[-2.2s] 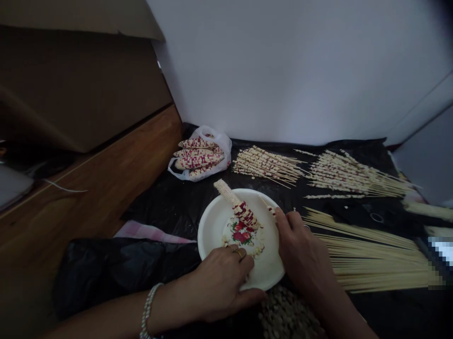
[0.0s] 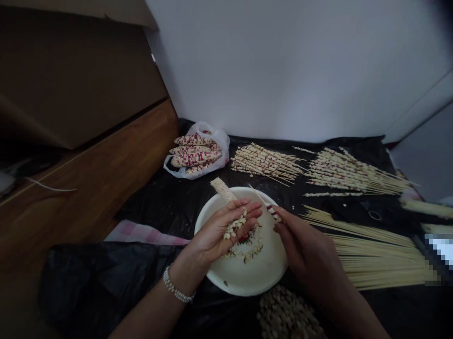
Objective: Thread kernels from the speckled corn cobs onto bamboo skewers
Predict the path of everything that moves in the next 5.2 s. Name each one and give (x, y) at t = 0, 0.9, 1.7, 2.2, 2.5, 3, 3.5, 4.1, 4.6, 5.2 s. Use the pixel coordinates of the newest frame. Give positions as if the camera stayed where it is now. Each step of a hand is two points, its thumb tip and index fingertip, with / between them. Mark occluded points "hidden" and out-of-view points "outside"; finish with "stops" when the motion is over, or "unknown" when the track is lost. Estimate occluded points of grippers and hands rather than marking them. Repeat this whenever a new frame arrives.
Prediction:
bamboo skewer with corn kernels: (273, 214) (270, 217) (265, 219) (259, 222) (256, 222) (257, 222) (256, 222) (259, 222) (261, 221) (257, 224)
handful of loose corn kernels: (236, 224) (232, 222) (228, 220) (226, 225) (227, 224) (226, 224) (228, 227) (228, 222) (228, 227) (230, 221)
left hand: (246, 211)/(249, 202) (242, 215)/(249, 198) (238, 203)/(242, 197) (237, 205)/(238, 195) (236, 202)/(239, 195) (237, 205)/(237, 198) (241, 208)/(242, 199) (237, 208)/(241, 197) (240, 219)/(243, 197) (230, 204)/(243, 195)
right hand: (281, 230)/(271, 209) (279, 233)/(267, 213) (275, 236)/(263, 217) (272, 239)/(258, 220) (272, 240)/(258, 219) (276, 241)/(259, 220) (276, 244)/(258, 222) (279, 241)/(262, 220) (277, 239)/(260, 220) (276, 243)/(259, 224)

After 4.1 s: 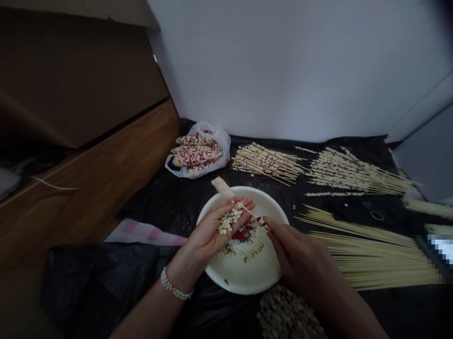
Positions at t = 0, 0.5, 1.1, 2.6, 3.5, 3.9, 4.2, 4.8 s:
bamboo skewer with corn kernels: (260, 221) (262, 220) (258, 223) (253, 229) (252, 227) (256, 224) stops
left hand: (238, 207)/(242, 196) (241, 218)/(244, 196) (231, 203)/(244, 194) (235, 209)/(242, 196) (230, 200)/(244, 196) (233, 201)/(238, 197) (237, 204)/(240, 198) (238, 208)/(238, 202)
right hand: (280, 240)/(263, 219) (278, 238)/(262, 219) (277, 241)/(260, 223) (274, 249)/(254, 229) (274, 251)/(255, 224) (277, 245)/(260, 222) (278, 245)/(262, 221) (276, 250)/(260, 223)

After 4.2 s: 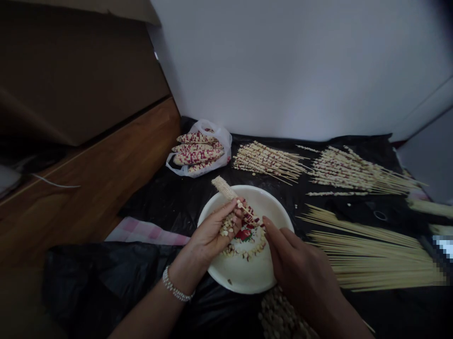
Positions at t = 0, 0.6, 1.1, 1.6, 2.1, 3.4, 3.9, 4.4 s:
handful of loose corn kernels: (229, 226) (229, 226) (231, 231) (232, 218) (239, 220) (236, 219) (234, 222) (232, 220)
left hand: (239, 203)/(242, 196) (240, 207)/(239, 201) (249, 211)/(249, 209) (223, 195)/(243, 192) (234, 204)/(250, 200) (240, 215)/(246, 201) (244, 209)/(244, 200) (241, 206)/(242, 199)
right hand: (280, 245)/(264, 221) (279, 250)/(262, 222) (276, 247)/(261, 223) (281, 241)/(266, 222) (278, 241)/(261, 222) (280, 234)/(267, 217) stops

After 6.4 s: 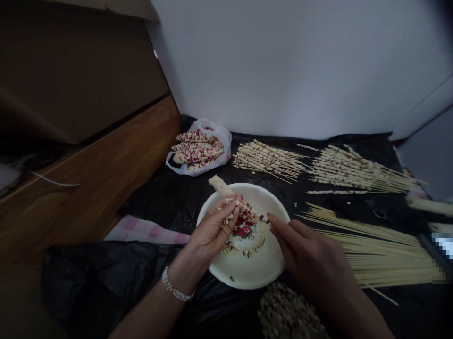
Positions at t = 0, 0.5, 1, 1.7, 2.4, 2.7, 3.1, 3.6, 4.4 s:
left hand: (234, 204)/(234, 197) (233, 205)/(231, 196) (236, 205)/(233, 197) (241, 206)/(240, 198) (243, 216)/(244, 200) (241, 208)/(240, 200) (237, 206)/(234, 196) stops

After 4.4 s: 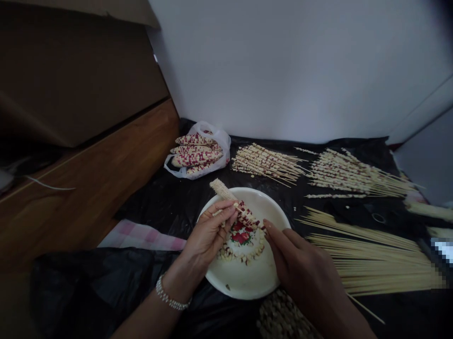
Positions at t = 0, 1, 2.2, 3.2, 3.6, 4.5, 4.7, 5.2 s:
handful of loose corn kernels: (224, 220) (235, 220) (236, 219) (231, 220) (229, 221) (229, 223) stops
left hand: (235, 209)/(232, 203) (235, 217)/(242, 199) (234, 213)/(243, 203) (239, 211)/(236, 204) (234, 207)/(236, 203) (235, 210)/(235, 204) (234, 210)/(233, 204) (232, 208)/(232, 202)

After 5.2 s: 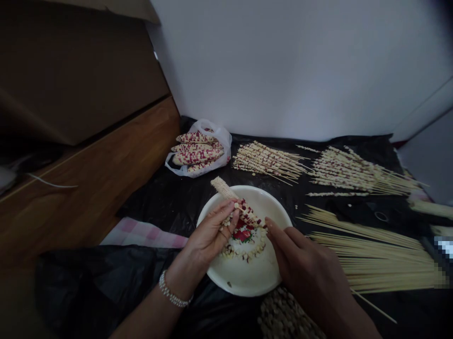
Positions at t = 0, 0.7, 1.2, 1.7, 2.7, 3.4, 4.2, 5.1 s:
handful of loose corn kernels: (227, 221) (227, 221) (230, 221) (238, 215) (237, 215) (234, 218) (230, 218) (229, 221)
left hand: (234, 206)/(233, 200) (236, 209)/(234, 194) (240, 208)/(240, 197) (243, 218)/(245, 204) (240, 209)/(242, 200) (240, 208)/(242, 199) (240, 208)/(237, 200) (239, 208)/(239, 204)

